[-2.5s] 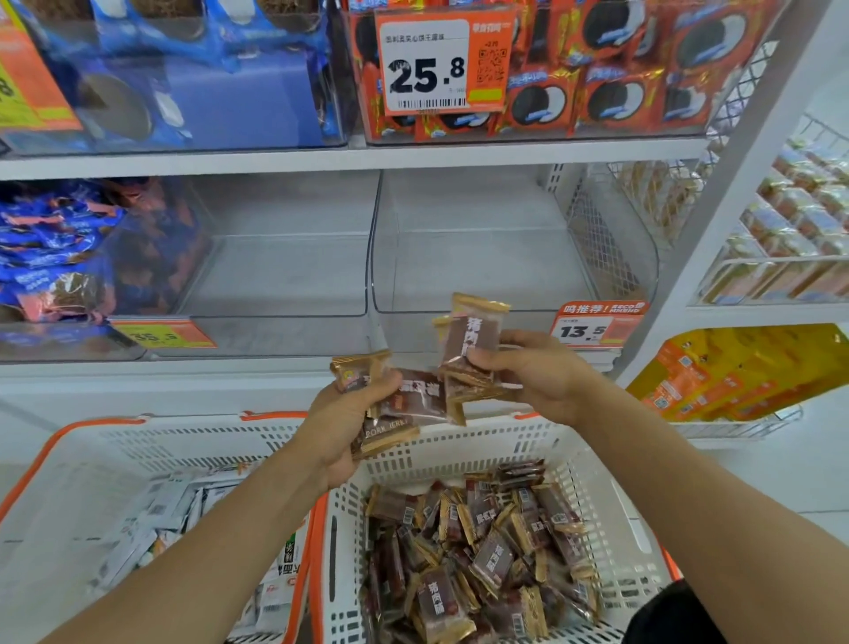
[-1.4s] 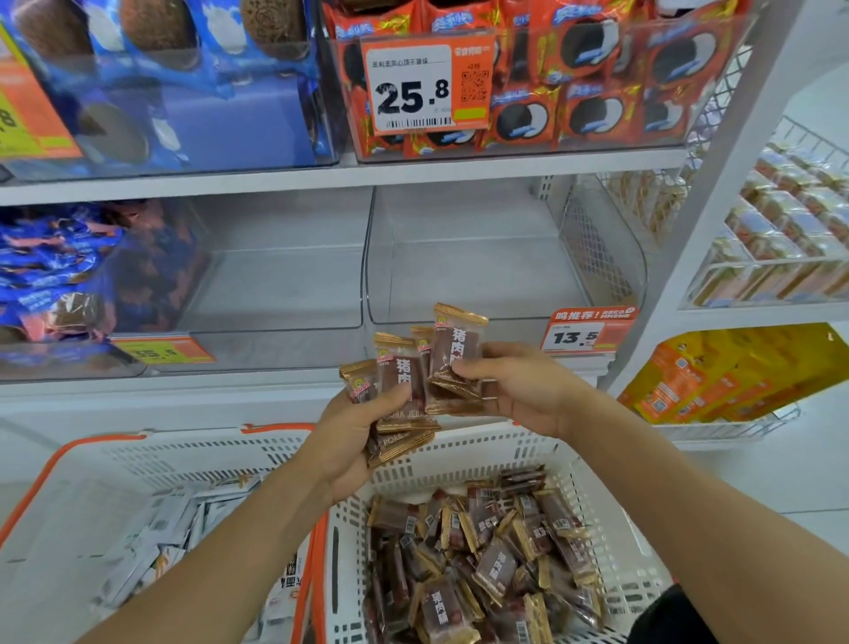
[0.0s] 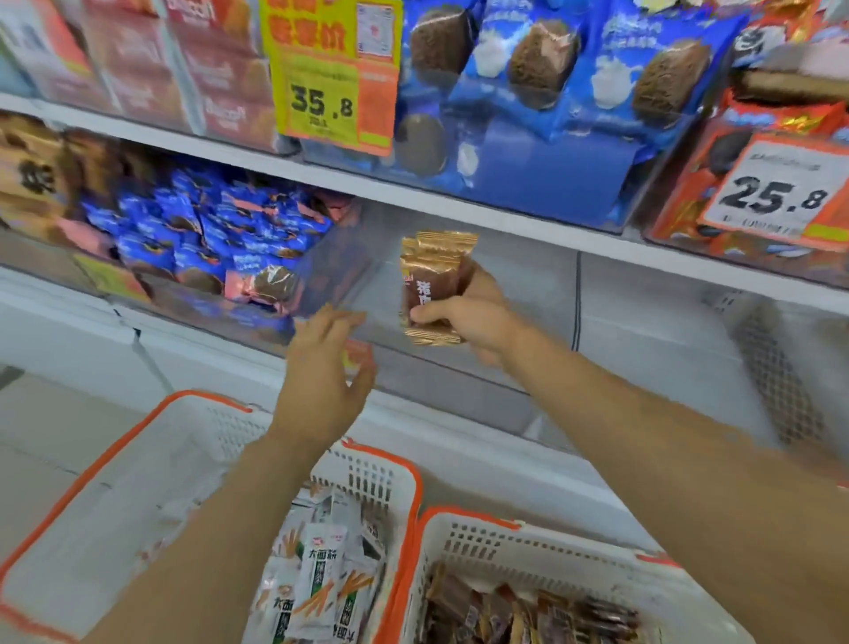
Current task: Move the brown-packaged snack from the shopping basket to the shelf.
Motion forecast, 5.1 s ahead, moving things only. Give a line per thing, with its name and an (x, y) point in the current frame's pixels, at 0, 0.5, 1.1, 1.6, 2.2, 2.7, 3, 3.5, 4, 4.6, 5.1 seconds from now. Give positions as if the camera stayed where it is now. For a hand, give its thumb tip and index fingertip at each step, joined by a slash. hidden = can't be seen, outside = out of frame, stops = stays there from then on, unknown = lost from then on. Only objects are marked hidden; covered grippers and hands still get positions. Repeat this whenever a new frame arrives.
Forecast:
bunch of brown snack packets: (435, 285) (397, 253) (390, 253) (388, 253) (391, 263) stops
left hand: (368, 362)/(360, 327) (366, 353)/(369, 334) (356, 349)/(349, 325) (357, 348)/(349, 326) (472, 499)/(466, 505) outside outside outside outside outside outside
right hand: (406, 323)/(429, 281) (373, 272)/(414, 250) (373, 283)/(407, 251) (385, 272)/(419, 252) (533, 604)/(536, 610) outside outside outside outside outside outside

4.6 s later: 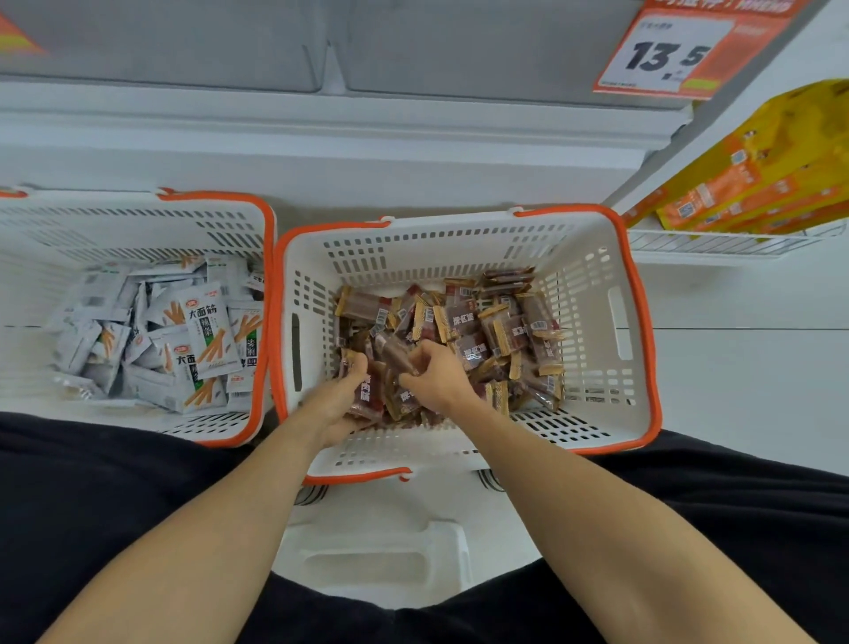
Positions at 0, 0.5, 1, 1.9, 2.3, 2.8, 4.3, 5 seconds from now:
bunch of brown snack packets: (367, 388) (376, 370) (383, 384) (402, 350) (392, 367) (394, 327) outside outside
left hand: (370, 354)/(381, 376) (377, 349)/(390, 358) (401, 386)/(391, 378) (407, 347)/(404, 342) (401, 363)/(394, 357) (396, 332)/(383, 328) outside outside
right hand: (403, 379)/(409, 371) (406, 384)/(406, 361) (466, 364)/(482, 343) (415, 354)/(422, 355) (469, 363)/(457, 327) (440, 278)/(458, 278) outside outside

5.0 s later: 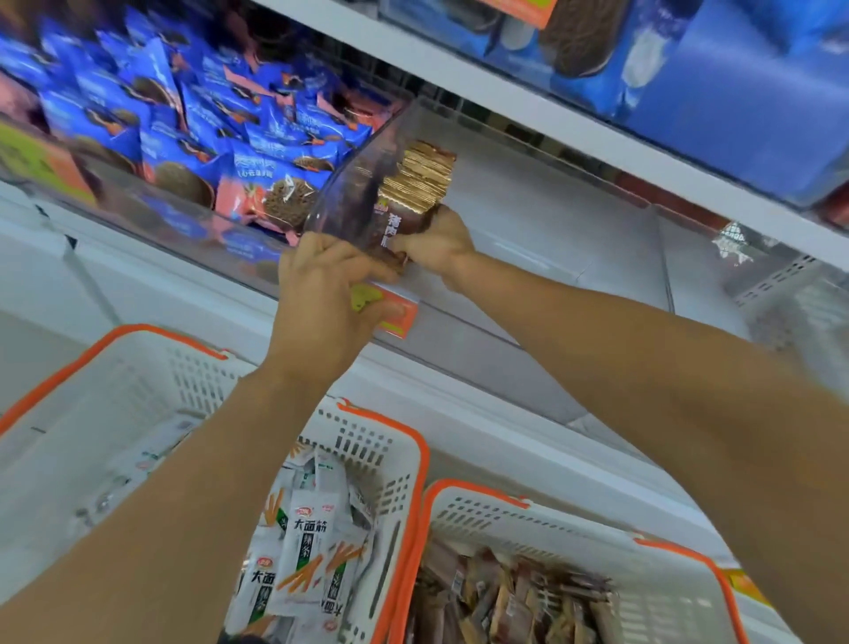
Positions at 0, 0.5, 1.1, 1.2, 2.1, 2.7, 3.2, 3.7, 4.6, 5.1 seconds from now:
left hand: (402, 311)/(388, 278) (404, 307)/(392, 279) (559, 470)/(551, 453) (549, 596)/(539, 581) outside outside outside (526, 622)/(551, 641) outside/(532, 608) (565, 640)/(564, 614)
right hand: (385, 245)/(408, 216) (376, 249)/(423, 204) (625, 599)/(619, 588) outside outside outside outside outside outside outside/(585, 638)

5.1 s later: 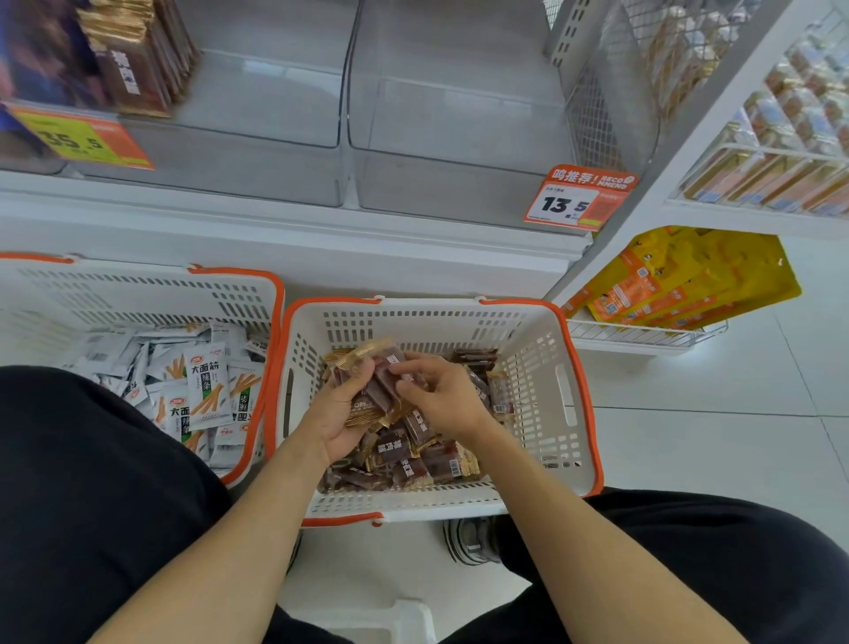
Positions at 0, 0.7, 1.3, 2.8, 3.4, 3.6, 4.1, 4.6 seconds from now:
bunch of brown snack packets: (373, 382) (415, 410) (408, 381) (426, 374) (417, 364) (403, 366) (405, 337) (242, 119)
left hand: (373, 363)/(384, 353) (412, 391)/(413, 380) (392, 386)/(403, 370) (398, 397)/(396, 402) (397, 358)/(409, 372) (416, 357)/(398, 348) (421, 336)/(414, 316) (181, 97)/(224, 121)
right hand: (392, 382)/(392, 359) (440, 407)/(440, 338) (439, 390)/(438, 368) (443, 396)/(431, 382) (421, 384)/(411, 374) (406, 404)/(390, 387) (408, 350)/(404, 326) (239, 152)/(272, 90)

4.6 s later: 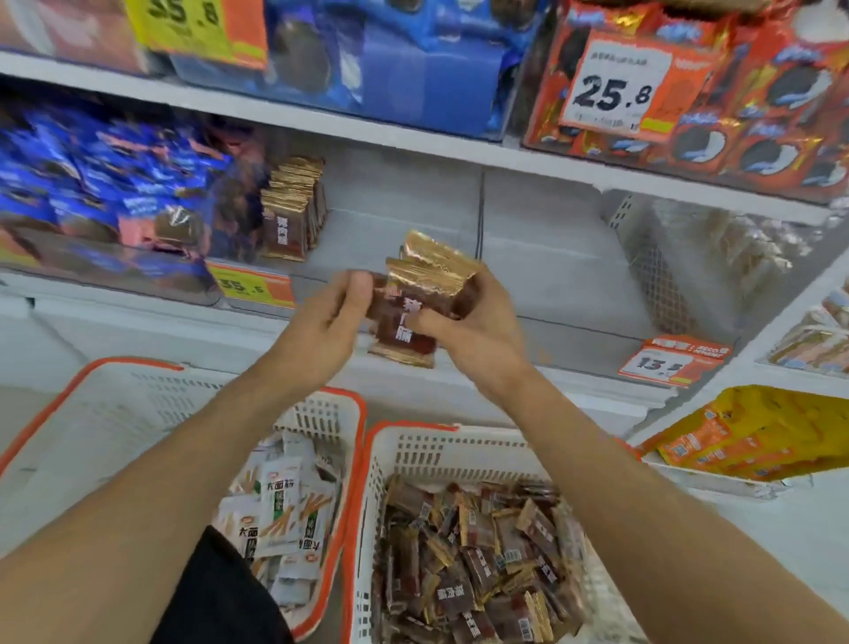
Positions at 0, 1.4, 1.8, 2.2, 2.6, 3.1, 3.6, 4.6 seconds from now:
bunch of brown snack packets: (418, 300) (268, 237) stops
bunch of brown snack packets: hidden hidden hidden hidden hidden (471, 589) (471, 605) (485, 541)
left hand: (375, 282)/(389, 292) (267, 286)/(249, 266) (266, 286)/(250, 266) (264, 286)/(250, 264) (300, 290)/(293, 277) (451, 615)/(436, 563) (471, 627)/(454, 580) (470, 506)/(474, 530)
right hand: (407, 322)/(434, 273) (269, 250)/(280, 235) (266, 254)/(283, 234) (259, 256)/(276, 237) (376, 295)/(375, 295) (504, 625)/(530, 568) (491, 624)/(503, 578) (510, 541)/(514, 526)

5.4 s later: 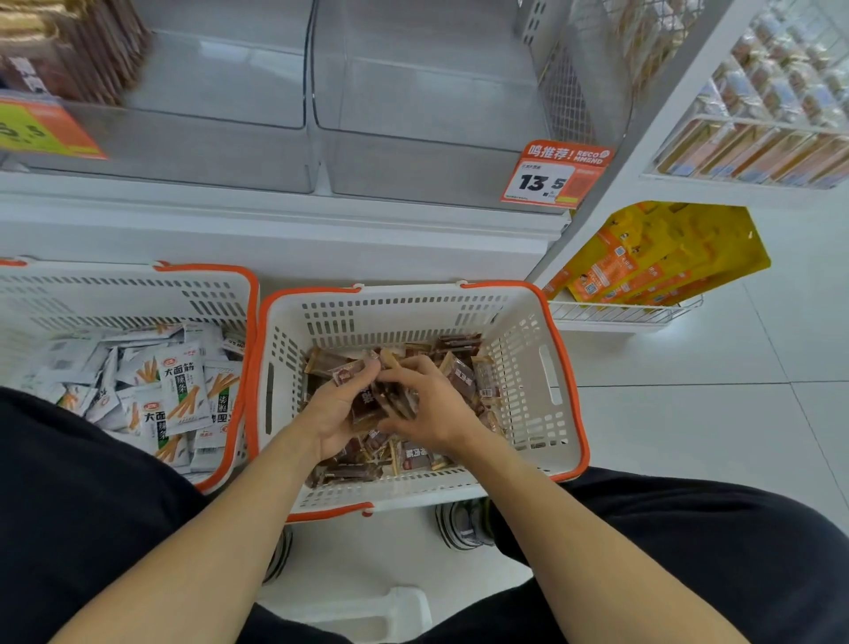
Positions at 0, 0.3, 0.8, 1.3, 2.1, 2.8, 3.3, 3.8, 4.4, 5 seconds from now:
bunch of brown snack packets: (378, 394) (394, 373) (388, 392) (391, 378) (396, 382) (391, 382) (402, 408) (401, 431) (376, 436) (375, 411)
left hand: (376, 363)/(388, 364) (361, 377)/(380, 368) (379, 378)/(385, 372) (380, 383)/(385, 366) (382, 365)/(387, 361) (351, 369)/(357, 370) (409, 396)/(402, 405) (411, 433)/(400, 426) (385, 426)/(373, 442) (394, 411)/(392, 421)
right hand: (378, 424)/(375, 375) (423, 374)/(423, 350) (417, 355)/(427, 352) (416, 385)/(423, 362) (428, 381)/(423, 364) (429, 361)/(431, 368) (408, 404)/(410, 398) (409, 408)/(401, 414) (438, 431)/(446, 433) (408, 436)/(406, 400)

